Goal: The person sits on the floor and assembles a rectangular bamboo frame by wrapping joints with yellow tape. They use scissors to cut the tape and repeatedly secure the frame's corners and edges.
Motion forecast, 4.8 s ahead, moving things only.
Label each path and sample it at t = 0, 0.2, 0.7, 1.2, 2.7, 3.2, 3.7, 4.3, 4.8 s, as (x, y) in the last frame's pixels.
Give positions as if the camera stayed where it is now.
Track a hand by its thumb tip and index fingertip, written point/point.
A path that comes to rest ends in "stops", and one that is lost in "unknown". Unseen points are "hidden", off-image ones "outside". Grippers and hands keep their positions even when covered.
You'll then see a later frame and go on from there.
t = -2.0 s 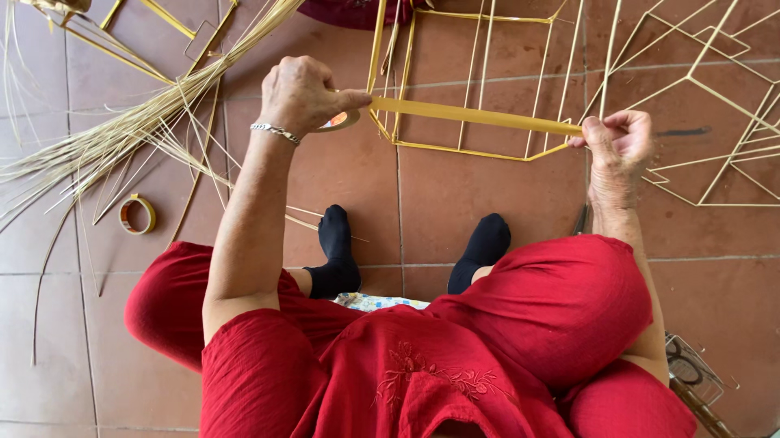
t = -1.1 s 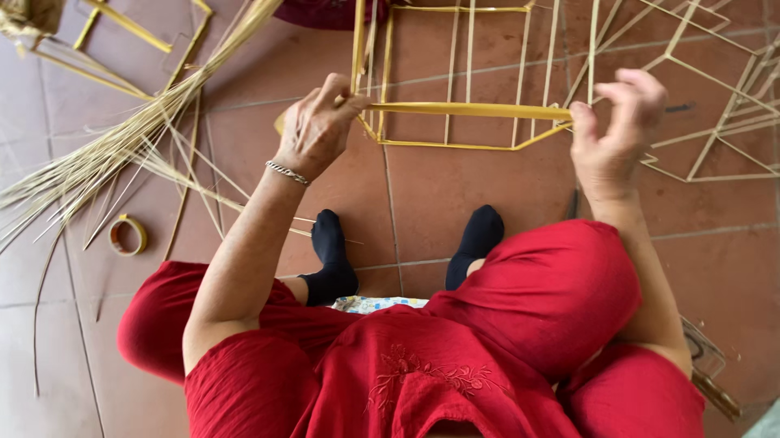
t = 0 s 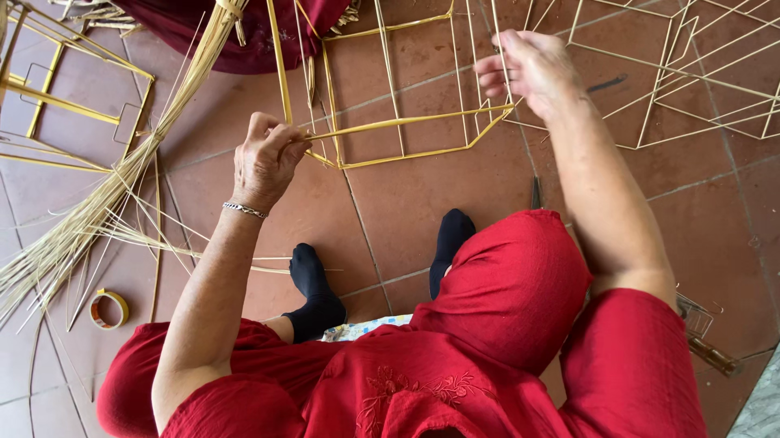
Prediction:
rectangular bamboo frame with yellow tape: (392, 71) (394, 68) (391, 64) (405, 81) (387, 83) (388, 76) stops
yellow tape roll with orange core: hidden hidden hidden (325, 162) (323, 186) (330, 189) (301, 182) (353, 182) (293, 157)
black-handled scissors: (536, 197) (536, 197) (536, 197) (536, 197) (408, 226) (383, 195) (375, 224) (375, 234) (373, 227)
left hand: (310, 144)/(298, 137) (310, 146)/(300, 138) (314, 147)/(304, 140) (337, 148)/(329, 138) (336, 154)/(334, 156) (339, 157)/(339, 161) (306, 170)/(303, 167) (358, 153)/(357, 152) (289, 118)/(291, 120)
right hand: (511, 29)/(496, 40) (504, 10)/(488, 36) (501, 22)/(490, 44) (588, 71)/(593, 76) (426, 230)/(396, 228) (389, 203)/(377, 202) (368, 236)/(378, 216) (382, 252)/(388, 236) (542, 92)/(550, 84)

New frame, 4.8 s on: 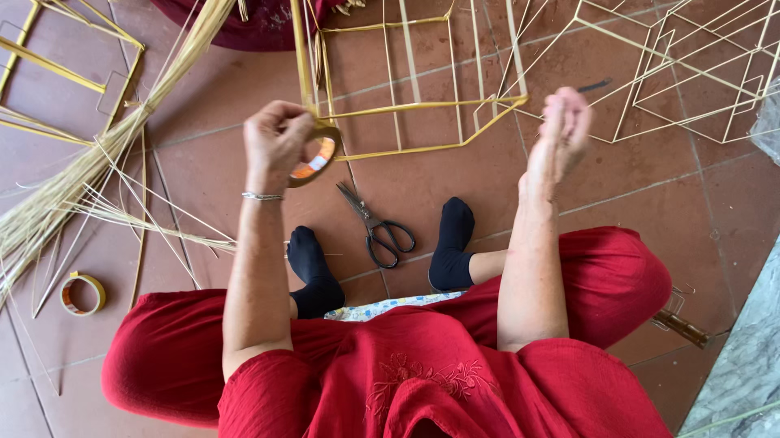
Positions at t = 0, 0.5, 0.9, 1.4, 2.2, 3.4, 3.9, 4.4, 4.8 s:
rectangular bamboo frame with yellow tape: (408, 67) (365, 77) (393, 68) (392, 69) (392, 69) (388, 77) (391, 88) stops
yellow tape roll with orange core: (310, 153) (249, 145) (238, 130) (345, 164) (419, 151) (403, 142) (282, 183) hidden hidden
left hand: (308, 114)/(310, 116) (244, 103)/(242, 103) (218, 91)/(217, 91) (349, 128)/(352, 125) (416, 185)/(409, 162) (398, 127)/(401, 136) (288, 150)/(281, 156) (294, 158)/(266, 167) (297, 157)/(299, 149)
right hand: (555, 99)/(561, 92) (391, 171)/(388, 177) (321, 140)/(314, 130) (401, 127)/(399, 128) (461, 113)/(463, 115) (500, 84)/(513, 80) (507, 83)/(519, 85) (506, 80)/(517, 80) (498, 78)/(501, 68)

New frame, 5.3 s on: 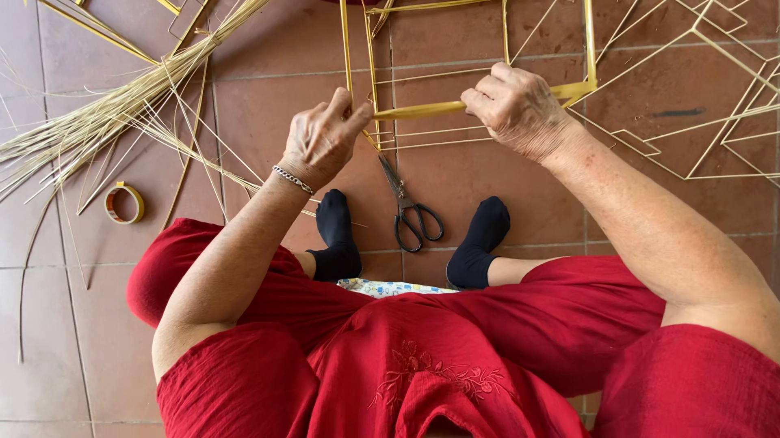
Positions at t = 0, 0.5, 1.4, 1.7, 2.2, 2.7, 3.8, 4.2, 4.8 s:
rectangular bamboo frame with yellow tape: (469, 58) (465, 56) (457, 45) (460, 50) (463, 41) (467, 55) (469, 77) (497, 68) (497, 68)
yellow tape roll with orange core: hidden hidden hidden hidden hidden hidden (345, 147) (353, 157) (377, 152)
black-handled scissors: (407, 207) (407, 207) (407, 207) (407, 207) (407, 207) (407, 207) (416, 200) (428, 216) (416, 243)
left hand: (357, 120)/(365, 110) (357, 123)/(360, 117) (360, 122)/(354, 122) (352, 124)/(366, 107) (356, 130)/(361, 120) (368, 125)/(363, 124) (380, 127)/(362, 128) (367, 138)/(372, 132) (389, 139)/(386, 136)
right hand: (473, 104)/(479, 105) (551, 85)/(557, 85) (588, 61)/(603, 43) (455, 109)/(451, 93) (441, 110)/(456, 112) (463, 109)/(470, 106) (429, 223)/(430, 214) (423, 228)/(433, 209) (449, 250)/(436, 228)

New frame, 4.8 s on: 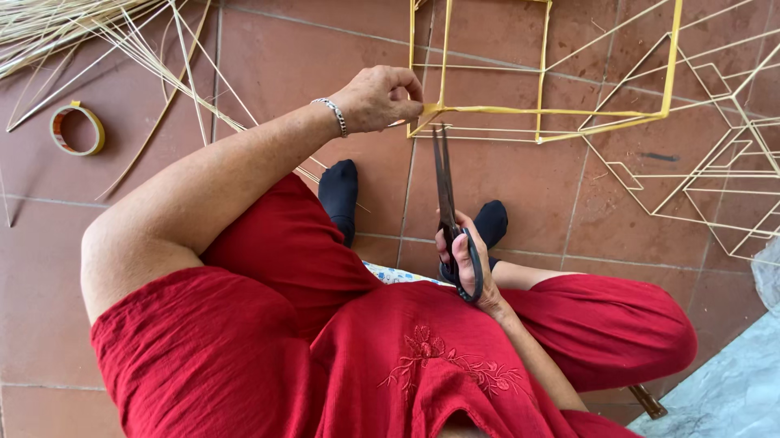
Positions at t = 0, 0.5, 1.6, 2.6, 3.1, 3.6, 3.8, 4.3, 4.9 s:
rectangular bamboo frame with yellow tape: (542, 61) (542, 61) (542, 61) (533, 88) (520, 53) (512, 33) stops
yellow tape roll with orange core: (400, 120) (384, 133) (390, 119) (459, 42) (423, 6) (464, 62) (488, 111) (520, 161) (569, 152)
black-handled scissors: (451, 225) (437, 177) (401, 187) stops
left hand: (418, 109)/(412, 105) (417, 112)/(410, 110) (425, 109)/(418, 103) outside outside (493, 11)/(495, 5) (533, 85)/(536, 76) (532, 185)/(542, 153) (572, 159)/(561, 154)
right hand: (462, 237)/(442, 212) (444, 192)/(429, 166) (422, 195)/(425, 194) (754, 76)/(724, 97) (697, 26)/(688, 40) (647, 7)/(638, 6) (569, 103)/(562, 87) (565, 172)/(569, 180) (614, 157)/(616, 161)

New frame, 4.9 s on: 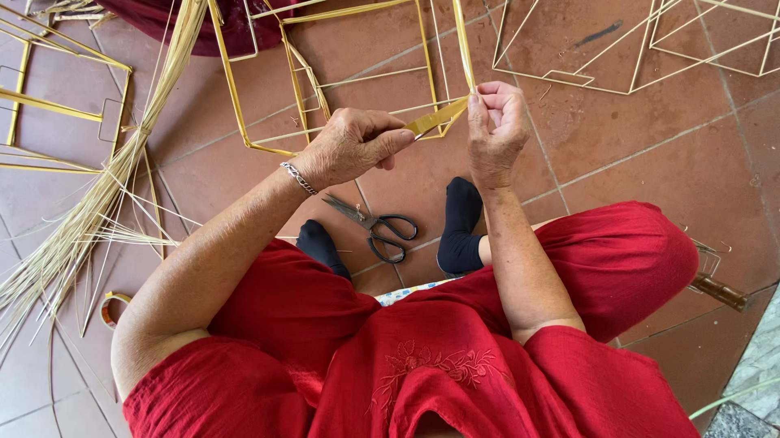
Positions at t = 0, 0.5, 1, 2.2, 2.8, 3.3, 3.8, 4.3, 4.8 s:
rectangular bamboo frame with yellow tape: (347, 67) (341, 67) (362, 81) (358, 70) (354, 65) (346, 57) (343, 45) (339, 47) (336, 76)
yellow tape roll with orange core: (408, 130) (367, 142) (239, 180) (181, 152) (241, 168) (240, 174) (242, 175) (242, 186) (248, 196)
left hand: (407, 136)/(411, 133) (364, 129)/(371, 136) (248, 151)/(240, 160) (262, 135)/(255, 133) (317, 163)/(313, 158) (313, 168)/(311, 165) (315, 167)/(315, 159) (326, 165)/(313, 164) (308, 162)/(305, 158)
right hand: (475, 97)/(481, 99) (467, 92)/(490, 78) (480, 90)/(499, 89) (451, 87)/(457, 84) (429, 91)/(425, 78) (413, 89)/(412, 82) outside outside (397, 31)/(406, 21)

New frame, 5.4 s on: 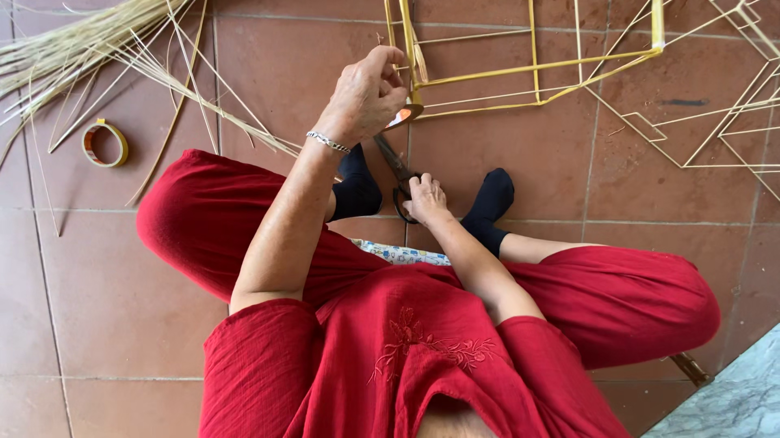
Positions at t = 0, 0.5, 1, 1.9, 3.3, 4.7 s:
rectangular bamboo frame with yellow tape: (518, 46) (528, 28) (518, 28) (518, 28) (518, 28) (511, 50)
yellow tape roll with orange core: (401, 113) (326, 130) hidden hidden (404, 122) (387, 91)
black-handled scissors: (402, 179) (419, 184) (468, 204) (434, 164) (405, 182) (456, 175)
left hand: (402, 84)/(402, 59) (408, 94)/(402, 91) (406, 100)/(400, 96) (401, 102)/(396, 100) (406, 122)/(402, 118) (384, 63)/(386, 59)
right hand: (407, 205)/(414, 183) (428, 201)/(438, 183) (496, 236)/(456, 197) (445, 186)/(428, 158) (402, 200)/(412, 180) (672, 88)/(670, 82)

